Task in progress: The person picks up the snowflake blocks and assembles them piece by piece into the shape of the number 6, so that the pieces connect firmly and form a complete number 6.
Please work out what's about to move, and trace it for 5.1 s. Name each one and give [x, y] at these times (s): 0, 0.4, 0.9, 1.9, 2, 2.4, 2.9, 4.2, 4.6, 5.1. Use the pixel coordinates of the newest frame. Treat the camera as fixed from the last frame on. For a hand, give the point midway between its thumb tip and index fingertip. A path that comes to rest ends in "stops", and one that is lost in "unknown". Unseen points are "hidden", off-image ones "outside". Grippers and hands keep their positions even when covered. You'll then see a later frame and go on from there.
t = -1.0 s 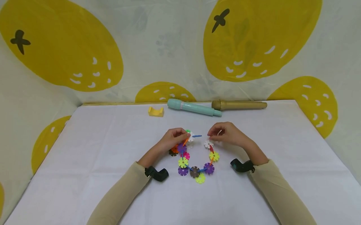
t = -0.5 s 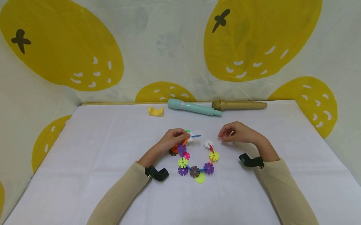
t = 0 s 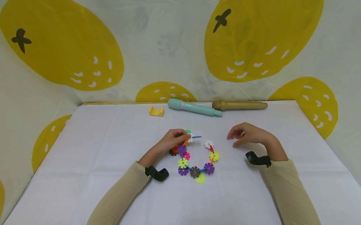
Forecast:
white snowflake block: [235, 142] [236, 141] [234, 140] [213, 138] [211, 137] [205, 135] [203, 135] [197, 130] [197, 129] [195, 127]
left hand: [193, 138] [193, 138] [194, 138] [193, 138] [193, 138] [194, 138] [193, 137] [187, 131] stops
right hand: [236, 142] [239, 142] [237, 142] [216, 136] [214, 134] [209, 133] [206, 133] [202, 140] [197, 144] [193, 145]

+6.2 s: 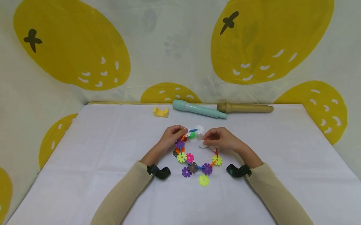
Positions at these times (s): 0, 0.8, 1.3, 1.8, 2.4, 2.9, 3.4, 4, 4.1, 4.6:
white snowflake block: [200, 130] [200, 130] [200, 130] [199, 130] [195, 134] stops
white snowflake block: [202, 144] [208, 134] [207, 132] [206, 131] [202, 134] [200, 135] stops
right hand: [207, 142] [212, 134] [212, 134] [211, 133] [208, 136] [206, 138] [206, 137] [214, 141] [216, 142] [216, 144]

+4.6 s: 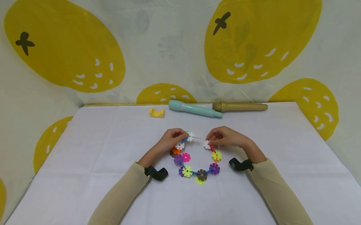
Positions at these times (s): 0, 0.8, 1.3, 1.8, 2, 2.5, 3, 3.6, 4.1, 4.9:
multicolored snowflake block assembly: [197, 157] [196, 156] [196, 155] [195, 154] [195, 153] stops
white snowflake block: [196, 137] [196, 138] [196, 138] [195, 135] stops
right hand: [212, 143] [209, 137] [207, 136] [206, 133] [205, 131] [206, 132] [208, 152] [209, 176] [205, 182] [211, 181]

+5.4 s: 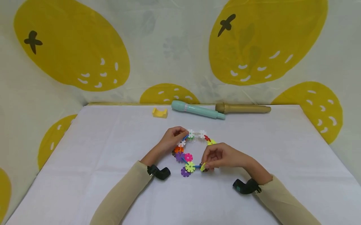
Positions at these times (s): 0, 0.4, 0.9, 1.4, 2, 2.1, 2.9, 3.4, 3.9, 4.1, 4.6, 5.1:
multicolored snowflake block assembly: [196, 151] [196, 152] [197, 153] [198, 156] [198, 157] [199, 158] [194, 160] [196, 163] stops
white snowflake block: [191, 134] [191, 134] [192, 135] [193, 137] [194, 139] [194, 139] [190, 141] [191, 145] [192, 145] [192, 145] stops
white snowflake block: [196, 133] [197, 134] [198, 136] [199, 138] [200, 140] [200, 140] [196, 141] [197, 145] stops
neon yellow snowflake block: [203, 167] [200, 146] [200, 132] [200, 131] [198, 134] [199, 134] [196, 136] [196, 140] stops
green snowflake block: [191, 135] [191, 135] [191, 135] [191, 135] [191, 135] [191, 135] [191, 135] [191, 135] [191, 134] [192, 134] [196, 137] [201, 135]
left hand: [192, 134] [192, 134] [193, 134] [194, 137] [194, 138] [194, 139] [192, 139] [192, 143] stops
right hand: [210, 166] [205, 146] [205, 131] [206, 130] [204, 134] [204, 135] [206, 131] [201, 138] [195, 135] [196, 136] [202, 136] [206, 134]

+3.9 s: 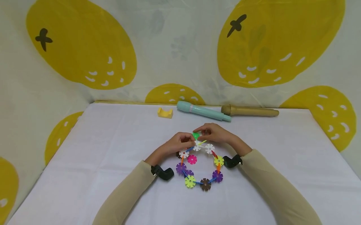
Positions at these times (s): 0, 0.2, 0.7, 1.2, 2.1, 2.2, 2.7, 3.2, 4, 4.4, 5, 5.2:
neon yellow snowflake block: [202, 142] [203, 142] [205, 143] [203, 141] [202, 139] [202, 139] [201, 140] [198, 142] [195, 144] stops
green snowflake block: [196, 136] [197, 136] [202, 138] [207, 137] [209, 134] [209, 134] [207, 136] [204, 137] [200, 139] stops
right hand: [200, 136] [201, 137] [207, 138] [211, 135] [213, 132] [213, 132] [212, 134] [209, 135] [208, 135] [208, 141] [208, 140] [210, 138]

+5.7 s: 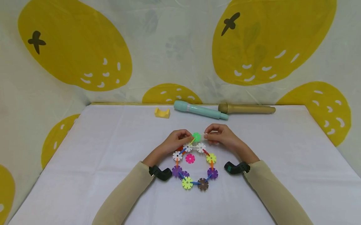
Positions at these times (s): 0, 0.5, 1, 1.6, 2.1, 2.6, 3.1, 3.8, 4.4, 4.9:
white snowflake block: [188, 148] [188, 148] [188, 150] [187, 149] [179, 151] stops
white snowflake block: [194, 147] [194, 147] [194, 149] [194, 148] [185, 149] stops
neon yellow snowflake block: [192, 142] [192, 142] [192, 144] [191, 142] [183, 144] [180, 145] stops
green snowflake block: [196, 137] [196, 137] [196, 139] [195, 137] [185, 139] [182, 139] stops
white snowflake block: [204, 136] [203, 136] [202, 137] [201, 135] [192, 136] [188, 137] stops
red snowflake block: [180, 149] [180, 149] [180, 149] [180, 149] [180, 149] [180, 149] [190, 148] [196, 146] [199, 143] [199, 144]
left hand: [196, 140] [196, 139] [197, 142] [196, 139] [186, 140] stops
right hand: [208, 135] [209, 136] [207, 138] [205, 137] [201, 140] [192, 139] [194, 141] [197, 137] [200, 132] [199, 134]

